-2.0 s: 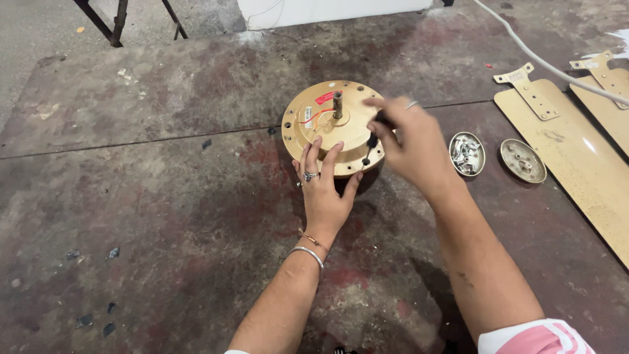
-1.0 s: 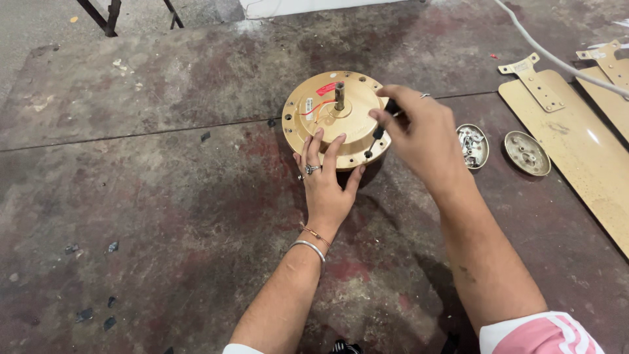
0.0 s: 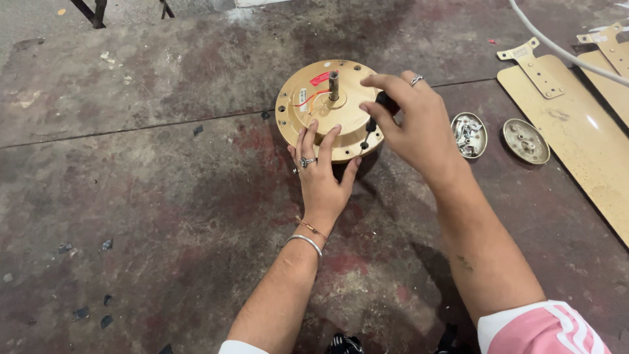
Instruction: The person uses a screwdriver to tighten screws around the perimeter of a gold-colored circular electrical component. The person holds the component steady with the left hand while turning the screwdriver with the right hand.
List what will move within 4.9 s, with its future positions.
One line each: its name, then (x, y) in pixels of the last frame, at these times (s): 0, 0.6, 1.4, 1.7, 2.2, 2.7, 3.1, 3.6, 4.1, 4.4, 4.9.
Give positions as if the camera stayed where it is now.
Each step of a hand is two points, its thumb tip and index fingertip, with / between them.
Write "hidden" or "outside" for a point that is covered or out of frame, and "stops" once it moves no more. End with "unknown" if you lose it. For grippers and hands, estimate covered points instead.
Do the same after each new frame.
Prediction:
black-handled screwdriver: (374, 120) (377, 117) (378, 117) (379, 117) (377, 116) (372, 117) (372, 121) (372, 141) (392, 147) (396, 170) (383, 167)
left hand: (358, 160)/(337, 128) (358, 161)/(337, 128) (358, 160)/(337, 128) (359, 159)/(337, 127) (358, 158)/(337, 126) (355, 157)/(335, 127) (356, 158)/(335, 127) (358, 158)/(336, 127) (351, 156)/(331, 126) (351, 156)/(337, 128) (381, 172)/(389, 147)
right hand: (366, 106)/(368, 81) (376, 102)/(382, 75) (375, 98)/(385, 75) (368, 92)/(379, 75) (365, 104)/(370, 76) (372, 122)/(362, 83) (371, 134)/(359, 104) (362, 157)/(347, 141) (385, 146)/(393, 127) (393, 176)/(397, 152) (383, 174)/(389, 153)

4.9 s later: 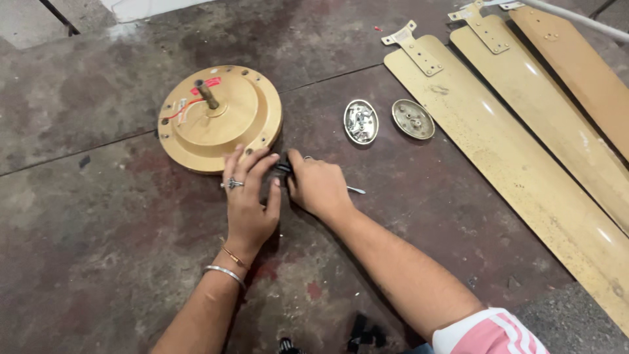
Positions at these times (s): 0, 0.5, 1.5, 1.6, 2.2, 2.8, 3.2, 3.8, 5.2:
gold circular fan motor housing: (219, 118) (219, 118) (226, 118) (227, 119) (236, 115) (240, 126) (243, 128) (237, 132) (226, 138)
black-handled screwdriver: (290, 171) (291, 167) (354, 186) (355, 187) (358, 186) (304, 162) (294, 182) (276, 193) (248, 134)
left hand: (276, 179)/(274, 155) (347, 110)/(360, 76) (332, 124)/(301, 90) (333, 127)/(301, 93) (301, 126)/(284, 94) (240, 187)/(222, 165) (213, 173)/(184, 154) (216, 176)/(178, 159) (265, 184)/(180, 160)
right hand: (291, 178)/(294, 157) (295, 168)/(299, 163) (295, 173)/(294, 159) (295, 175)/(295, 160) (296, 181)/(302, 166) (309, 170)/(305, 130) (304, 188)/(287, 138) (281, 203)/(263, 156) (248, 137)/(236, 110)

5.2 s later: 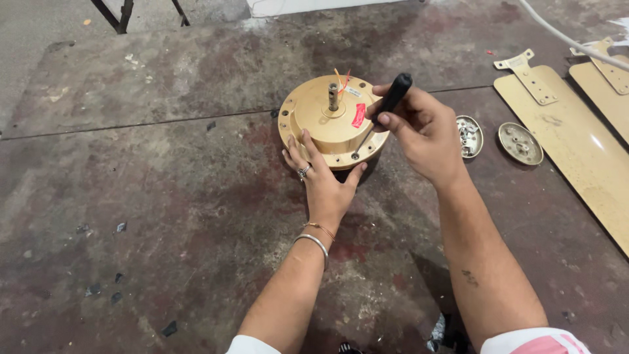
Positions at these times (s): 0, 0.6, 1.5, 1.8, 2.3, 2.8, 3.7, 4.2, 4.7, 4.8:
black-handled screwdriver: (383, 113) (378, 116) (367, 116) (364, 124) (365, 125) (357, 135) (367, 118) (377, 120) stops
left hand: (365, 168)/(301, 131) (367, 164)/(304, 130) (364, 167)/(329, 134) (364, 167)/(331, 132) (368, 167)/(334, 133) (367, 162)/(288, 126) (365, 166)/(326, 131) stops
right hand: (383, 116)/(379, 90) (379, 120)/(378, 86) (373, 105)/(378, 76) (364, 106)/(367, 85) (359, 104)/(365, 80) (336, 135)/(329, 116) (376, 97)/(377, 75) (376, 96)/(387, 83) (382, 91)/(389, 82) (383, 96)/(383, 82)

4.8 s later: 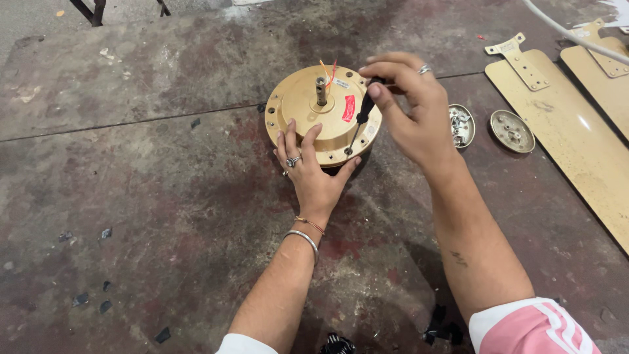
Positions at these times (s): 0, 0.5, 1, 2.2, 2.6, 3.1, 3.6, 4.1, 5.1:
black-handled screwdriver: (365, 112) (370, 112) (366, 112) (361, 114) (362, 114) (363, 117) (361, 116) (356, 118) (341, 126)
left hand: (359, 160)/(316, 127) (359, 161)/(316, 127) (357, 159)/(326, 130) (355, 159)/(329, 133) (356, 158)/(330, 132) (356, 160)/(330, 133) (356, 160)/(330, 132) (360, 164)/(329, 134) (361, 162)/(313, 122)
right hand: (372, 89)/(372, 74) (376, 86)/(371, 67) (365, 92)/(369, 68) (363, 98)/(361, 80) (366, 99)/(363, 78) (359, 101)/(359, 72) (359, 92)/(360, 77) (360, 103)/(358, 74) (344, 114)/(337, 88)

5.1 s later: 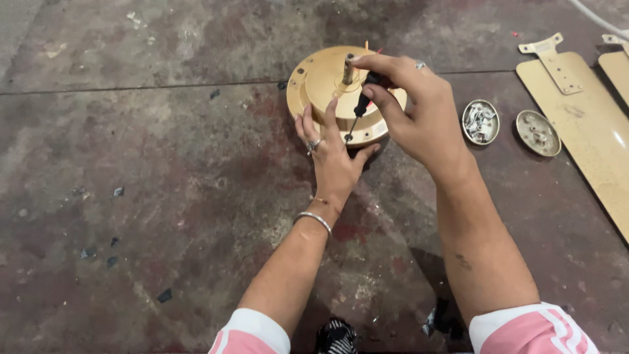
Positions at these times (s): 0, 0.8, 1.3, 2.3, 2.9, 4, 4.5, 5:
gold circular fan motor housing: (346, 95) (348, 95) (345, 90) (357, 88) (356, 89) (348, 90) (344, 93) (344, 93)
black-handled screwdriver: (363, 103) (373, 110) (379, 100) (369, 108) (373, 100) stops
left hand: (377, 148)/(333, 101) (361, 143)/(330, 104) (359, 142)/(328, 103) (361, 142)/(320, 102) (360, 140)/(312, 98) stops
right hand: (368, 91)/(363, 63) (379, 95)/(377, 75) (390, 91)/(389, 58) (371, 105)/(366, 72) (377, 98)/(373, 68) (391, 84)/(385, 62) (393, 90)/(392, 69) (389, 89)/(385, 67)

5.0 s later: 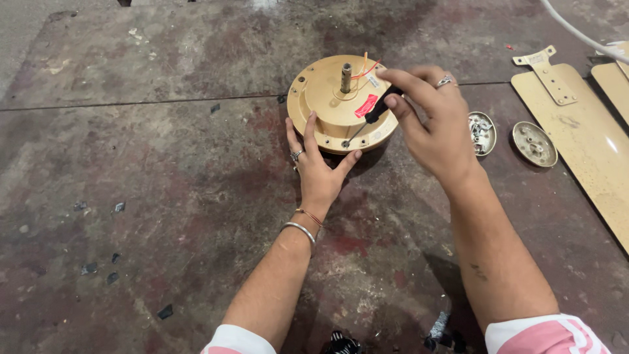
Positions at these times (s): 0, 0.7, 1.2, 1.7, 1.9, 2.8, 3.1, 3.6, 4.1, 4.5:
black-handled screwdriver: (374, 114) (378, 111) (379, 108) (369, 114) (384, 105) stops
left hand: (360, 152)/(311, 111) (357, 152)/(325, 119) (353, 152)/(325, 121) (356, 150)/(325, 118) (285, 129)/(251, 126) (356, 152)/(336, 113) stops
right hand: (389, 99)/(385, 78) (388, 95)/(389, 66) (395, 89)/(390, 68) (367, 121)/(370, 81) (386, 94)/(395, 55) (390, 96)/(392, 56) (391, 91)/(394, 65) (385, 93)/(390, 73) (392, 86)/(396, 73) (386, 91)/(392, 67)

